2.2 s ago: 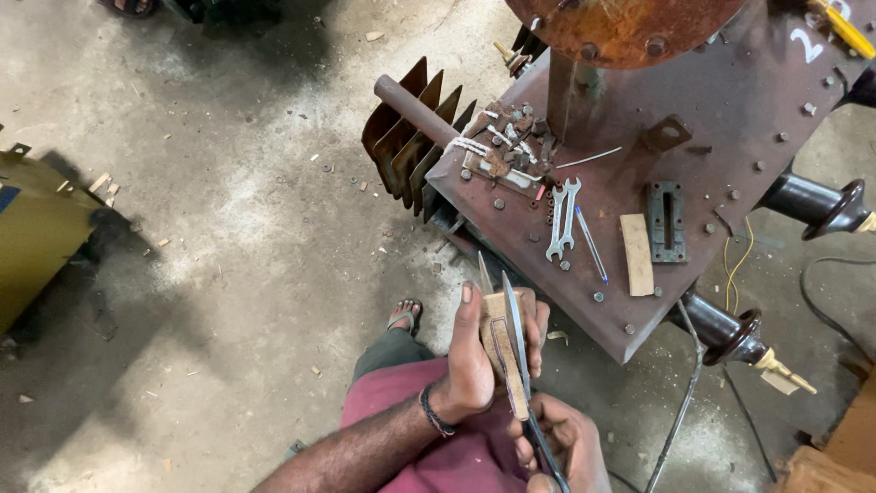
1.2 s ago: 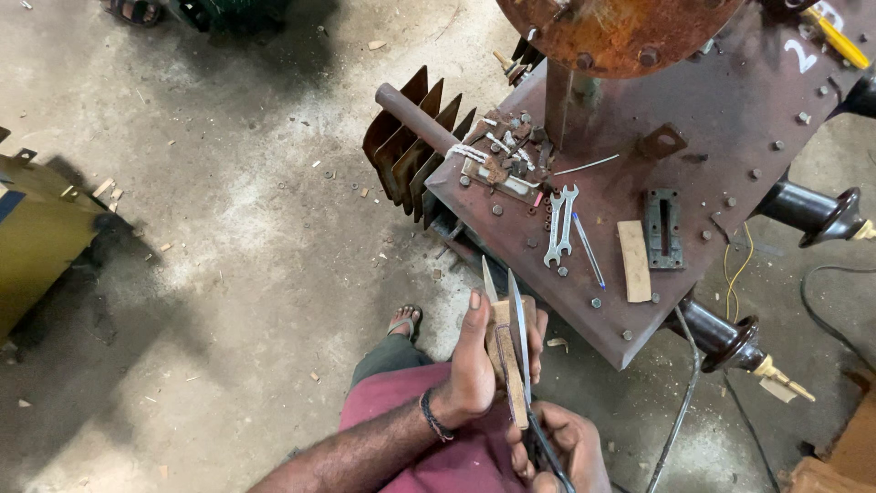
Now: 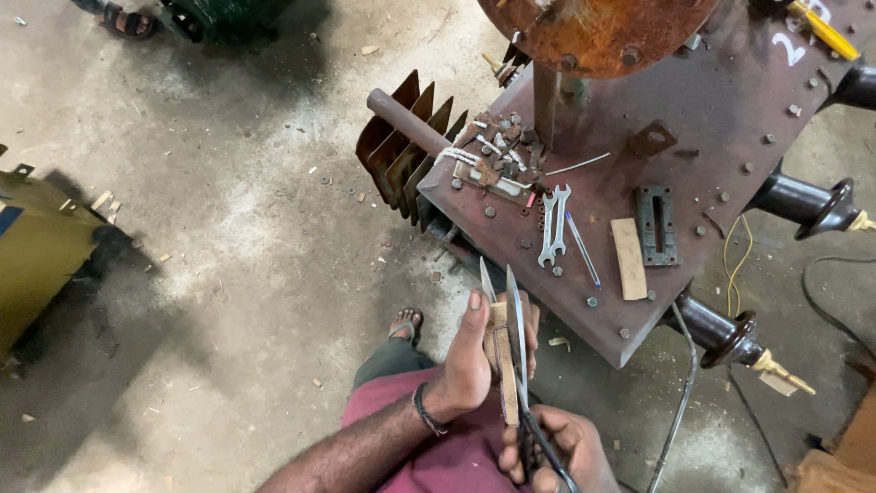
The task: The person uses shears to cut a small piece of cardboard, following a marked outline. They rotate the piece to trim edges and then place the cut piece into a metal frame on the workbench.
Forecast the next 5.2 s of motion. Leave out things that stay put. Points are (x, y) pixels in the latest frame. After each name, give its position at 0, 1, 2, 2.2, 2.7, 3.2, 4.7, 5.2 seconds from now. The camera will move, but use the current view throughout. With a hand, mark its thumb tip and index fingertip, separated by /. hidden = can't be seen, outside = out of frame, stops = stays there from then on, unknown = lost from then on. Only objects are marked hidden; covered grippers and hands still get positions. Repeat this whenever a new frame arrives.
large black-handled shears: (523, 392) (524, 387) (520, 391) (522, 392) (530, 400) (535, 413) (541, 354) (520, 363)
slotted cardboard piece with pen outline: (502, 359) (503, 357) (470, 376) (473, 383) (458, 397) (456, 399) (475, 305) (458, 314)
left hand: (465, 296)/(524, 343) (474, 296)/(535, 336) (490, 310)/(536, 324) (491, 310)/(532, 329) (497, 329)/(536, 347) (488, 347)/(530, 366) (429, 361)/(459, 277) (492, 308)/(480, 302)
right hand: (546, 417)/(517, 430) (566, 478)/(529, 446) (583, 425)/(517, 453) (631, 461)/(501, 414) (598, 428)/(553, 463) (564, 473)/(568, 469) (643, 446)/(517, 385) (527, 406)/(508, 423)

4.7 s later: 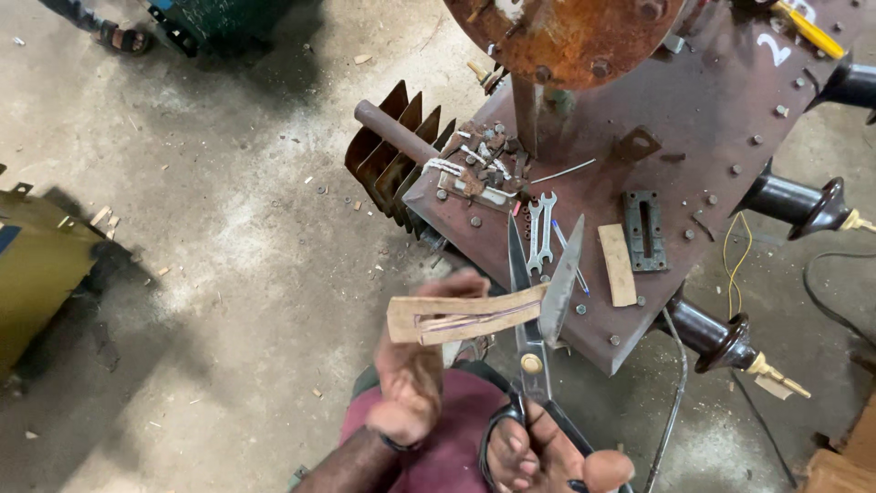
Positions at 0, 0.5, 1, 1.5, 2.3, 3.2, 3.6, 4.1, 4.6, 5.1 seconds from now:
large black-handled shears: (532, 364) (511, 374) (518, 379) (526, 386) (526, 381) (537, 397) (508, 403) (493, 405) (487, 397) (494, 401)
slotted cardboard piece with pen outline: (465, 316) (443, 328) (435, 339) (440, 342) (441, 346) (441, 342) (407, 331) (404, 314) (402, 309) (407, 316)
left hand: (411, 378)/(443, 290) (476, 321)/(465, 315) (473, 329)/(469, 333) (478, 336)/(477, 335) (486, 340)/(481, 344) (487, 357)/(484, 344) (473, 381)/(497, 323) (452, 376)/(470, 336) (449, 368)/(464, 328) (451, 374)/(467, 340)
right hand: (637, 458)/(510, 396) (517, 419)/(502, 435) (531, 411)/(526, 437) (601, 466)/(545, 451) (622, 463)/(533, 447) (554, 434)/(566, 459) (621, 469)/(508, 436) (579, 447)/(506, 463) (591, 465)/(486, 441) (545, 413)/(517, 453)

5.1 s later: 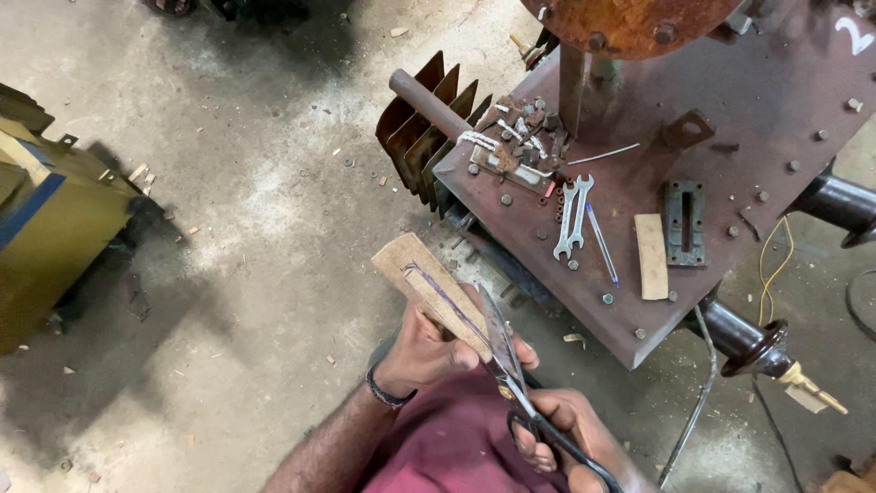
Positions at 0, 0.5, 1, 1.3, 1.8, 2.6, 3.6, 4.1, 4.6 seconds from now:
large black-handled shears: (511, 388) (518, 392) (524, 388) (524, 382) (529, 379) (528, 374) (538, 379) stops
slotted cardboard piece with pen outline: (433, 293) (436, 297) (443, 299) (445, 287) (455, 291) (459, 295) (470, 305) (472, 313) (479, 304)
left hand: (473, 356)/(491, 323) (476, 367)/(494, 332) (467, 355)/(500, 319) (467, 348)/(503, 318) (471, 349)/(508, 319) (482, 350)/(517, 320) (502, 360)/(525, 329) (499, 369)/(524, 335) (504, 362)/(528, 331)
right hand: (564, 405)/(529, 442) (546, 461)/(544, 450) (546, 455)/(547, 448) (560, 443)/(533, 430) (559, 472)/(562, 451) (566, 472)/(553, 440) (585, 482)/(562, 445) (573, 479)/(574, 449) (578, 472)/(571, 447)

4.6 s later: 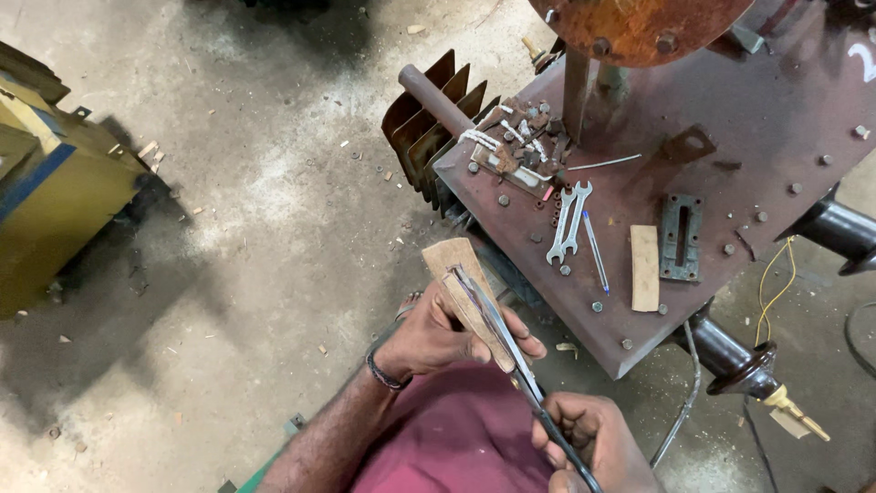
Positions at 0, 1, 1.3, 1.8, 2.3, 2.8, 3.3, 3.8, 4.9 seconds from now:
large black-handled shears: (523, 375) (519, 373) (519, 379) (517, 375) (518, 379) (519, 384) (521, 376) (524, 382) (678, 330)
slotted cardboard piece with pen outline: (468, 299) (474, 304) (470, 309) (469, 309) (468, 319) (469, 323) (474, 318) (474, 321) (510, 284)
left hand: (487, 357)/(515, 329) (405, 278)/(501, 321) (401, 284)/(499, 322) (404, 291)/(499, 324) (406, 302)/(502, 332) (405, 298)/(504, 334) (414, 301)/(510, 330) (408, 296)/(508, 328) (512, 270)/(527, 254)
right hand: (555, 475)/(550, 451) (559, 484)/(543, 448) (551, 481)/(546, 453) (556, 481)/(535, 443) (546, 481)/(540, 451) (541, 476)/(550, 458) (559, 482)/(539, 445) (546, 465)/(546, 454) (645, 382)/(633, 372)

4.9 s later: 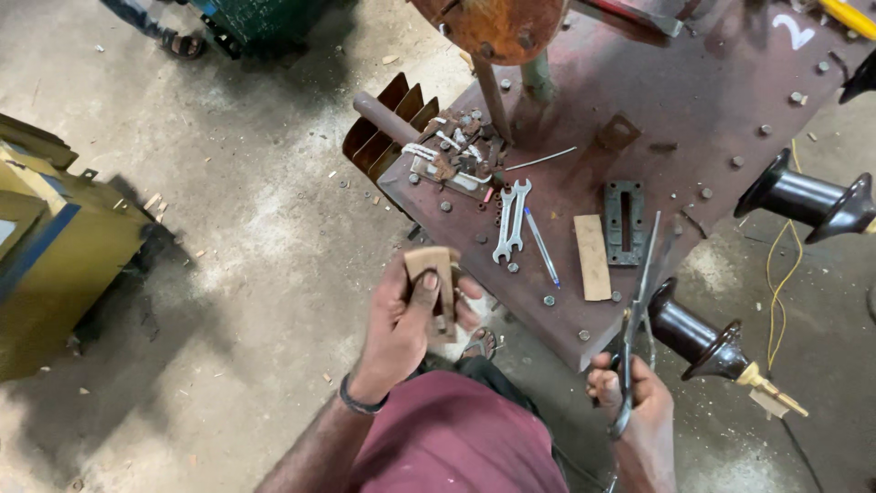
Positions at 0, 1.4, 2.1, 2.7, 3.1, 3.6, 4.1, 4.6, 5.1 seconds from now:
large black-handled shears: (634, 318) (545, 169) (573, 203) (554, 131) outside outside (518, 144) (436, 230) (434, 240)
slotted cardboard piece with pen outline: (433, 289) (375, 78) outside (439, 21) (421, 12) (406, 28) (369, 67) (386, 123) (387, 149)
left hand: (431, 276)/(449, 258) (368, 89)/(375, 57) outside (428, 27)/(417, 9) (420, 39)/(404, 26) (413, 77)/(395, 33) (349, 103)/(363, 96) (375, 158)/(383, 156) (379, 184)/(382, 188)
right hand: (603, 374)/(598, 365) (444, 206)/(475, 199) (473, 236)/(506, 229) (467, 165)/(493, 161) outside outside (426, 232)/(481, 207) (386, 297)/(429, 289) (387, 311)/(427, 298)

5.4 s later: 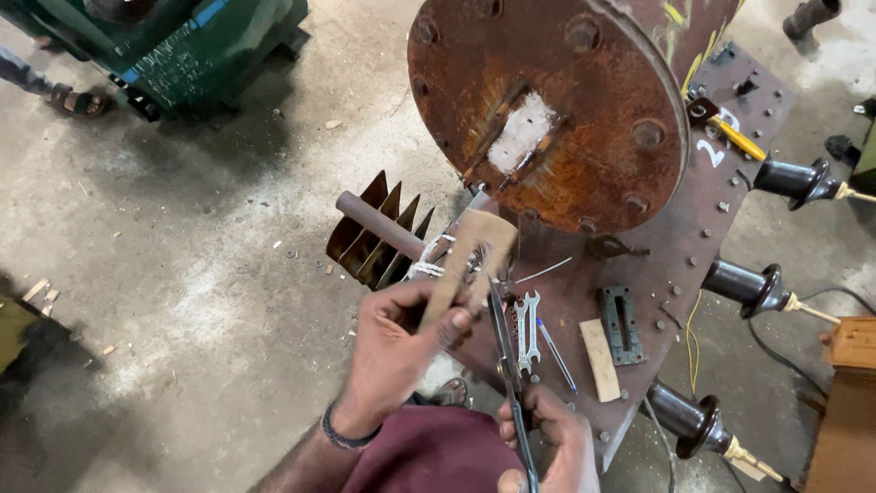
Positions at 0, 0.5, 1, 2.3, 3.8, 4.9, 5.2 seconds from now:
large black-handled shears: (508, 367) (673, 179) (582, 71) (594, 100) (602, 372) (612, 365) (612, 365)
slotted cardboard piece with pen outline: (468, 275) (513, 263) (505, 172) (505, 168) (570, 361) (613, 357) (564, 327)
left hand: (464, 316)/(467, 298) (490, 295)/(500, 285) (482, 199)/(480, 196) (497, 212)/(473, 157) (543, 364)/(572, 334) (612, 451)/(654, 446) (578, 351)/(615, 338)
right hand: (511, 468)/(512, 421) (561, 255)/(595, 242) (525, 133)/(551, 132) (527, 145)/(552, 149) (559, 415)/(585, 402) outside outside

